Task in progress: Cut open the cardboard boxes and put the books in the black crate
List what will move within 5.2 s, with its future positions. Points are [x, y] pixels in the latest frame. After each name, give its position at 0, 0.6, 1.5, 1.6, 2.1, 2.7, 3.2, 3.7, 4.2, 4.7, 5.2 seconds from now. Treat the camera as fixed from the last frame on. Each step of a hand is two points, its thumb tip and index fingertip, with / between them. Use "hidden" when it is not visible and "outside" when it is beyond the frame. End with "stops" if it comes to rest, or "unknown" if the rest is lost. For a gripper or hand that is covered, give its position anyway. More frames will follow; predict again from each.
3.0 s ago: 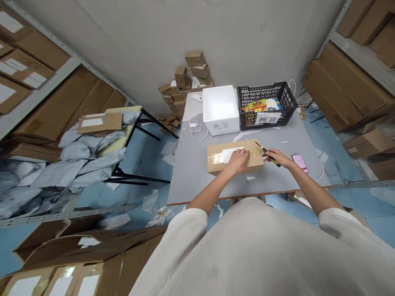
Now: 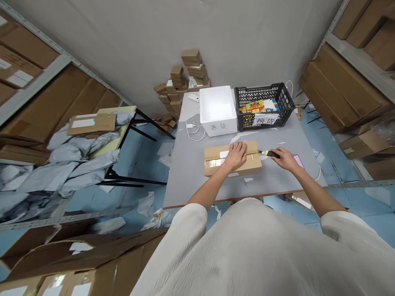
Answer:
taped cardboard box with white labels: [233, 159] [233, 160] [235, 159] [237, 160] [239, 170] [237, 163] [238, 164] [240, 165] [236, 150] stops
black and yellow utility knife: [270, 153] [273, 149] [263, 152] [265, 150] [268, 147] [261, 162] [265, 151] [270, 140] [251, 144] [242, 139] [224, 143]
left hand: [245, 155]/[246, 145] [246, 155]/[247, 147] [223, 170]/[212, 154] [223, 168]/[213, 153] [220, 156]/[213, 153] [223, 176]/[216, 167] [219, 165]/[211, 158] [218, 156]/[210, 151] [215, 155]/[214, 147] [223, 158]/[227, 149] [223, 159]/[228, 149]
right hand: [273, 156]/[269, 151] [273, 152]/[273, 146] [259, 155]/[262, 151] [261, 154]/[264, 150] [263, 148]/[266, 149] [258, 164]/[261, 163] [262, 153]/[264, 152] [265, 141]/[268, 140] [249, 149]/[251, 145] [241, 141]/[240, 140] [225, 143]/[228, 145]

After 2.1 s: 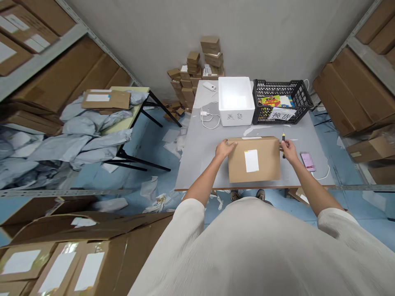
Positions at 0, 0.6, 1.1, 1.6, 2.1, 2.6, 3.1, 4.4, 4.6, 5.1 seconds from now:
taped cardboard box with white labels: [254, 160] [251, 153] [254, 152] [256, 153] [253, 139] stops
black and yellow utility knife: [284, 140] [275, 153] [281, 143] [288, 132] [268, 135] [260, 129] [242, 132] [243, 130] [247, 131] [262, 132]
left hand: [237, 144]/[229, 140] [236, 163]/[230, 155] [236, 152]/[227, 145] [236, 143]/[228, 138] [233, 142]/[232, 134] [240, 146]/[244, 138] [239, 147]/[245, 138] [239, 148]/[245, 139] [240, 148]/[245, 138] [243, 145]/[244, 137]
right hand: [280, 140]/[281, 141] [272, 155]/[273, 155] [279, 144]/[279, 144] [284, 133]/[285, 133] [267, 139]/[267, 136] [260, 130]/[258, 130] [244, 131]/[245, 133] [245, 131]/[247, 133] [248, 132]/[249, 134] [260, 134]/[262, 134]

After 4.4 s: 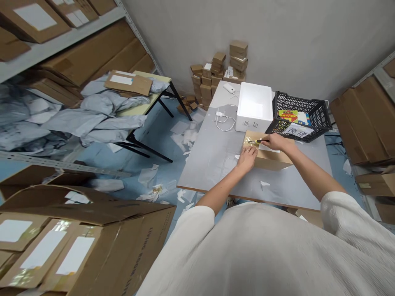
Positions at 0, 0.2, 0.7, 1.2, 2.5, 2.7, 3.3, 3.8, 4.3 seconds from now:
black and yellow utility knife: [259, 141] [263, 142] [278, 146] hidden [303, 153] [302, 153] [296, 149] [301, 157] [301, 153]
left hand: [252, 158]/[259, 150] [252, 158]/[259, 149] [257, 156]/[258, 148] [257, 155]/[258, 148] [276, 162]/[278, 149] [276, 162]/[277, 150] [274, 163]/[277, 148] [275, 162]/[278, 148] [278, 146]/[278, 139]
right hand: [262, 142]/[262, 144] [264, 143]/[264, 145] [275, 148]/[277, 149] unknown

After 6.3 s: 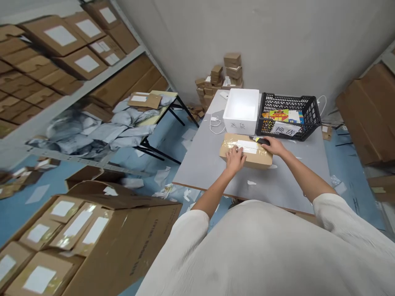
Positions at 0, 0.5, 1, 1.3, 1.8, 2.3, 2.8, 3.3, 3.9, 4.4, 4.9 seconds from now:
taped cardboard box with white labels: [246, 151] [244, 154] [245, 154] [244, 154] [246, 154] [242, 151] [236, 152] [235, 152] [228, 155] stops
black and yellow utility knife: [260, 141] [261, 146] [264, 146] [262, 146] [263, 144] [256, 152] [258, 149] [262, 144] [257, 152] [262, 155] [263, 157]
left hand: [244, 156]/[243, 150] [242, 159]/[237, 152] [243, 158]/[238, 149] [241, 159]/[237, 150] [248, 159]/[242, 149] [242, 150]/[236, 141] [248, 155]/[237, 139] [248, 159]/[240, 141] [230, 164]/[238, 150] [233, 169]/[239, 156] [233, 170]/[240, 156]
right hand: [262, 145]/[261, 139] [261, 150]/[260, 144] [264, 151]/[265, 145] [262, 151]/[264, 145] [264, 148]/[266, 144] [254, 155]/[257, 154] [254, 151]/[258, 152] [257, 145]/[260, 145] [254, 153]/[258, 155] [261, 157]/[263, 162] [264, 160]/[265, 161]

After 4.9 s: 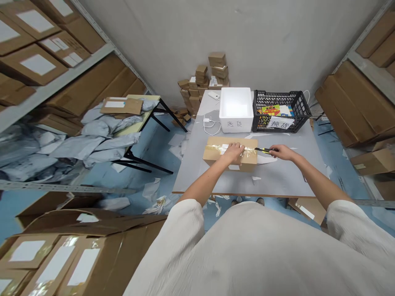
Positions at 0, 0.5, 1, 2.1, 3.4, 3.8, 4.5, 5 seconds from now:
black and yellow utility knife: [267, 150] [263, 148] [266, 156] [266, 155] [280, 150] [288, 160] [289, 161] [281, 164]
left hand: [239, 166]/[243, 152] [239, 166]/[243, 152] [239, 165]/[243, 151] [245, 149]/[247, 139] [243, 150]/[247, 142] [243, 154]/[243, 146] [242, 154]/[241, 146] [224, 153]/[225, 143]
right hand: [268, 152]/[269, 153] [264, 148]/[263, 148] [267, 157]/[270, 160] [268, 159]/[264, 154] [281, 156]/[280, 151] [286, 165]/[287, 164] [282, 164]/[283, 161] [252, 151]/[253, 141]

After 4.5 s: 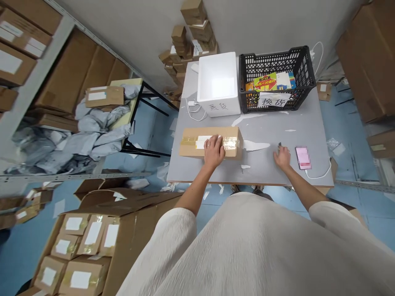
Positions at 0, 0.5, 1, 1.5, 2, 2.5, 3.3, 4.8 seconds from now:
black and yellow utility knife: [280, 150] [270, 158] stops
left hand: [222, 146]/[223, 137] [201, 147]/[201, 135] [197, 147]/[182, 133] [197, 149]/[190, 139] [189, 147]/[187, 142] [185, 169]/[190, 159] [187, 164]/[179, 146] [194, 169]/[185, 149]
right hand: [275, 151]/[278, 147] [234, 142]/[236, 129] [237, 144]/[244, 133] [234, 130]/[239, 120] [232, 125]/[237, 127] [224, 137]/[237, 122] [232, 133]/[240, 121] [214, 144]/[215, 140]

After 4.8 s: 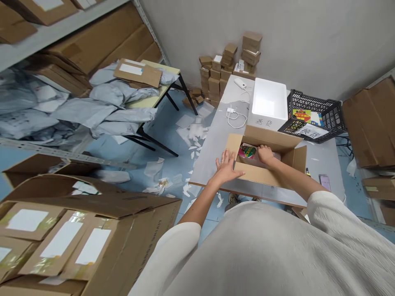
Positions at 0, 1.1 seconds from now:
pink and green book with white foam wrap: [254, 154] [326, 119]
right hand: [260, 154]/[258, 151] [333, 128]/[331, 129]

